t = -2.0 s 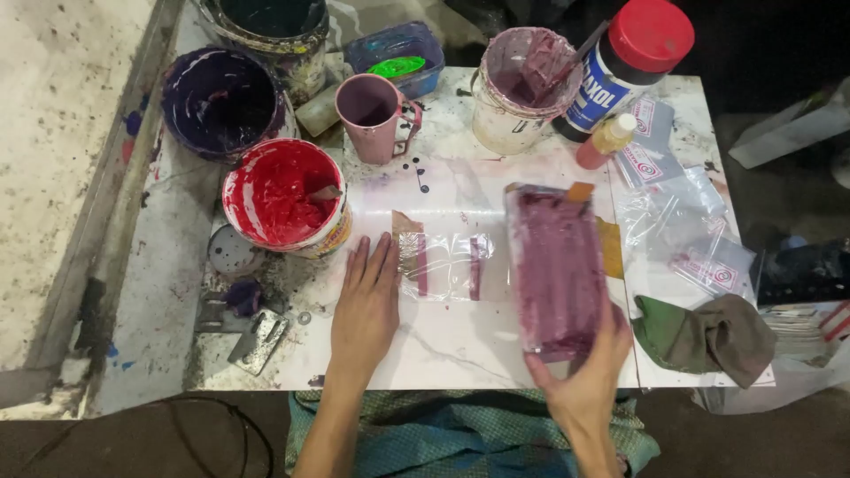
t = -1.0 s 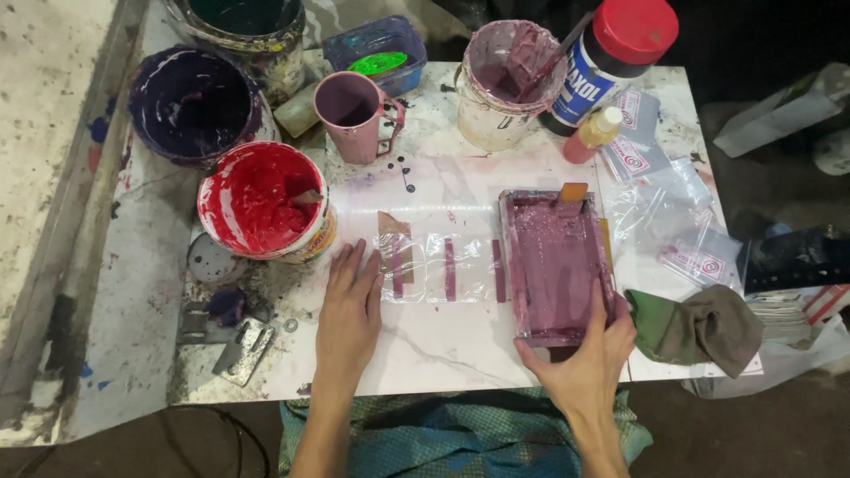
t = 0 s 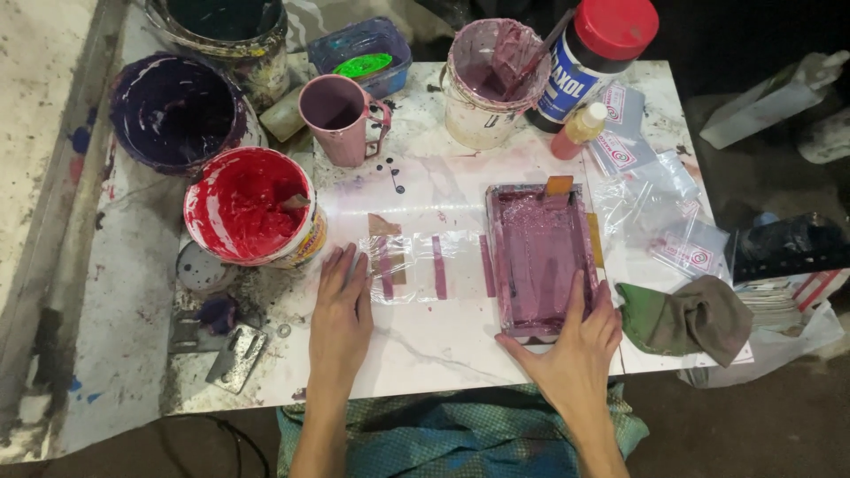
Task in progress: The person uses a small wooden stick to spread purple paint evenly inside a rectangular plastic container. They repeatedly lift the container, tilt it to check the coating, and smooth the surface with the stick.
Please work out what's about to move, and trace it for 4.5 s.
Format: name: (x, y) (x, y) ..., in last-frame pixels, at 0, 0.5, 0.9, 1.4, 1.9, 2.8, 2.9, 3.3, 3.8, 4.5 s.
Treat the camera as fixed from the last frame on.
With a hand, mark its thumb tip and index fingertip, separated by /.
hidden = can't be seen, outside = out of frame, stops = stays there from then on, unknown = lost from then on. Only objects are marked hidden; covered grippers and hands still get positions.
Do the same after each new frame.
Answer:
small orange squeegee: (558, 189) (558, 187) (557, 219) (550, 264) (544, 239) (569, 303) (558, 269) (547, 298) (551, 257) (546, 289)
left hand: (365, 282)/(366, 254) (538, 331)/(520, 276) (548, 329)/(524, 285) (545, 326)/(522, 285) (545, 327)/(524, 285) (546, 330)/(526, 286) (548, 330)/(533, 284) (545, 329)/(522, 281) stops
right hand: (498, 337)/(582, 272) (576, 209)/(573, 174) (560, 226)/(550, 213) (580, 283)/(546, 260) (563, 250)/(542, 232) (581, 310)/(566, 295) (569, 275)/(554, 264) (562, 313)/(546, 292) (570, 270)/(548, 249) (564, 297)/(548, 280)

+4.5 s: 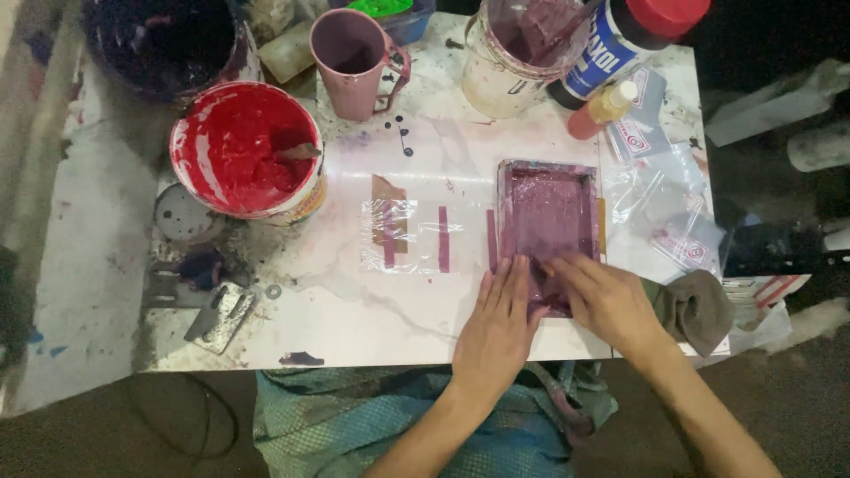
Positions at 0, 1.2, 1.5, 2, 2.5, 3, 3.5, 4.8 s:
small orange squeegee: (549, 271) (547, 234) (569, 281) (567, 286) (568, 206) (591, 197) (585, 202) (577, 171)
left hand: (548, 312)/(525, 263) (553, 311)/(525, 260) (555, 312)/(527, 261) (555, 312)/(526, 261) (558, 318)/(524, 261) (560, 316)/(526, 260) (557, 316)/(524, 260) (354, 252)/(369, 213)
right hand: (566, 280)/(552, 262) (552, 239)/(539, 229) (573, 288)/(560, 278) (584, 294)/(563, 281) (567, 213)/(567, 198) (586, 200)/(588, 190) (588, 211)/(587, 197) (499, 309)/(584, 250)

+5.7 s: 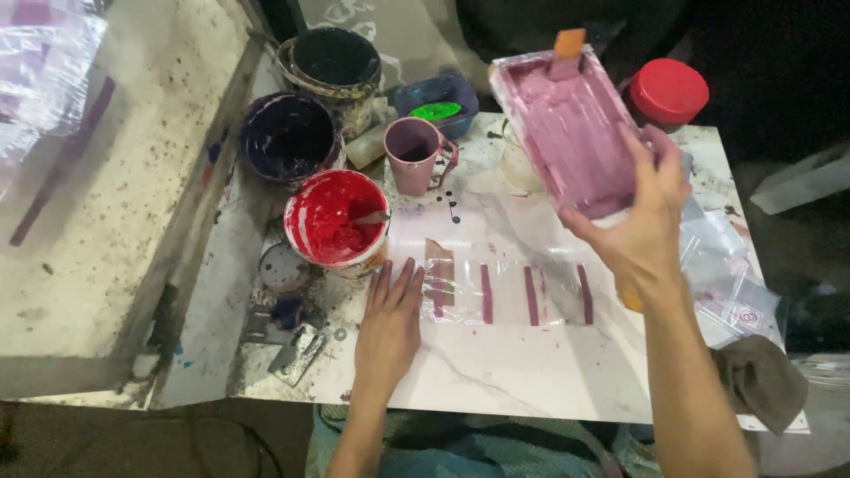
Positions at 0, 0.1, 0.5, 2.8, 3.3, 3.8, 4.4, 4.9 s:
pink-inked rectangular screen frame: (574, 133) (554, 120) stops
small orange squeegee: (568, 49) (546, 48) stops
blank clear plastic sheet: hidden hidden hidden hidden (686, 274) (683, 267) (559, 284) (558, 301)
right hand: (561, 212)/(618, 124) (535, 191)/(597, 108) (594, 205)/(642, 155) (611, 274)/(610, 263) (686, 288)/(709, 275) (682, 271)/(687, 272) (571, 313)/(590, 258) (596, 290)/(596, 282)

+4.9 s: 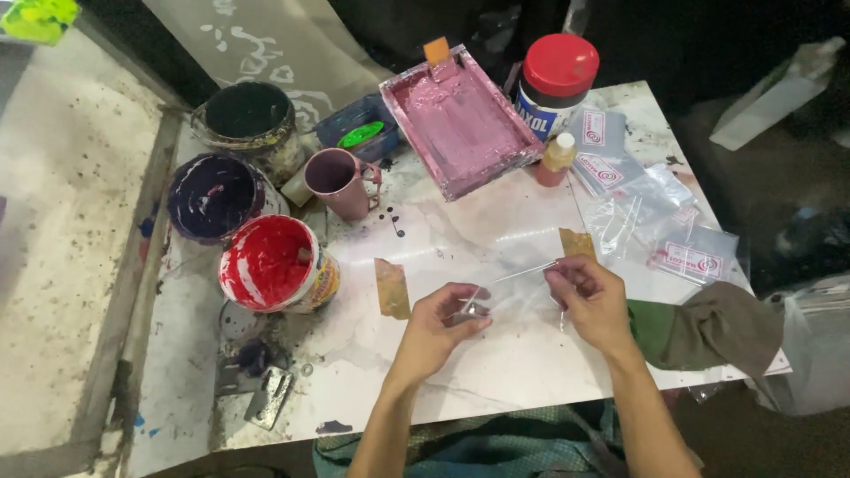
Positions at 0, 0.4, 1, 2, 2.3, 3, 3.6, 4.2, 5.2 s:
pink-inked rectangular screen frame: (461, 122) (461, 122) (461, 122) (461, 122) (461, 122) (461, 122) (461, 122) (460, 122) (423, 298)
small orange squeegee: (438, 56) (438, 56) (438, 56) (438, 56) (438, 56) (438, 56) (438, 56) (438, 56) (418, 228)
blank clear plastic sheet: (518, 295) (484, 288) (492, 281) (481, 280) (480, 279) stops
left hand: (495, 328)/(486, 293) (412, 307)/(428, 305) (461, 303)/(454, 245) (398, 281)/(381, 253) (437, 307)/(416, 273) (428, 307)/(406, 272) (419, 308)/(404, 277) (416, 304)/(404, 273) (390, 376)/(381, 317)
right hand: (550, 276)/(549, 268) (538, 293)/(540, 256) (554, 285)/(568, 251) (592, 258)/(600, 229) (535, 270)/(548, 231) (527, 281)/(546, 233) (525, 286)/(538, 246) (559, 136)/(540, 157) (510, 335)/(496, 361)

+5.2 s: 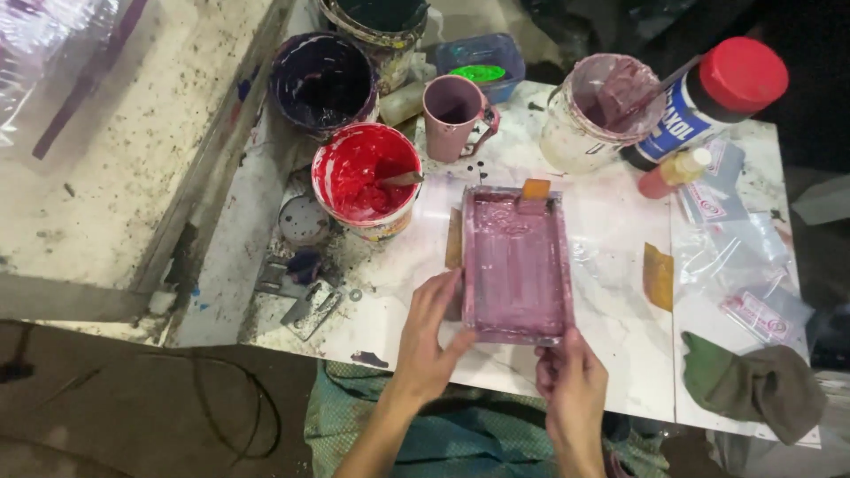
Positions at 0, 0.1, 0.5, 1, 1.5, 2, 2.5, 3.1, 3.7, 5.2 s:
pink-inked rectangular screen frame: (515, 266) (505, 267) (491, 259) (487, 259) (488, 257) (490, 258) (488, 258) (488, 258) (488, 258) (543, 290)
small orange squeegee: (534, 194) (520, 197) (509, 191) (509, 191) (509, 191) (509, 191) (509, 191) (509, 191) (509, 191) (571, 219)
left hand: (472, 333)/(460, 270) (491, 350)/(450, 275) (483, 338)/(438, 269) (474, 334)/(435, 270) (473, 331)/(434, 271) (505, 340)/(443, 248) (500, 327)/(444, 252) (504, 338)/(440, 256) (498, 339)/(436, 261) (549, 387)/(502, 290)
right hand: (574, 330)/(550, 350) (561, 325)/(536, 342) (537, 322)/(534, 351) (522, 326)/(532, 346) (516, 324)/(538, 356) (546, 225)/(557, 208) (559, 215)/(553, 188) (561, 214)/(552, 192) (549, 270)/(551, 239) (591, 336)/(601, 307)

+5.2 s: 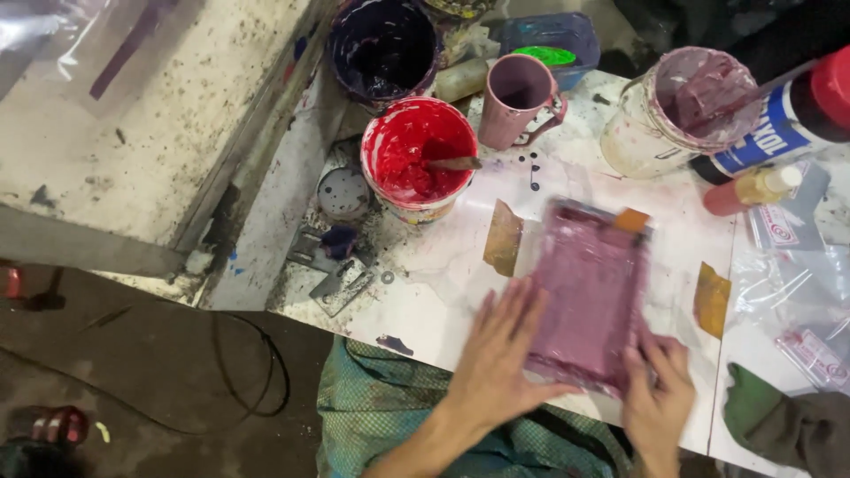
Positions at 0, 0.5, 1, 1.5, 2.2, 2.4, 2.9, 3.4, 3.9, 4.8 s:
pink-inked rectangular screen frame: (587, 296) (541, 269) (539, 266) (540, 266) (542, 260) (542, 260) (555, 259) (609, 283) (551, 265) (549, 260)
small orange squeegee: (630, 224) (574, 201) (565, 195) (566, 193) (566, 193) (566, 193) (581, 185) (656, 209) (591, 200) (582, 196)
left hand: (583, 399)/(545, 292) (541, 358)/(488, 260) (544, 354)/(489, 263) (542, 355)/(491, 264) (514, 338)/(500, 274) (513, 338)/(499, 310) (514, 333)/(507, 312) (564, 359)/(552, 341) (514, 330)/(513, 275) (512, 335)/(508, 264)
right hand: (628, 350)/(643, 322) (578, 315)/(589, 286) (582, 310)/(593, 278) (622, 300)/(637, 261) (602, 314)/(618, 265) (588, 318)/(605, 267) (589, 318)/(602, 269) (632, 321)/(673, 293) (609, 319)/(602, 272) (602, 311)/(596, 265)

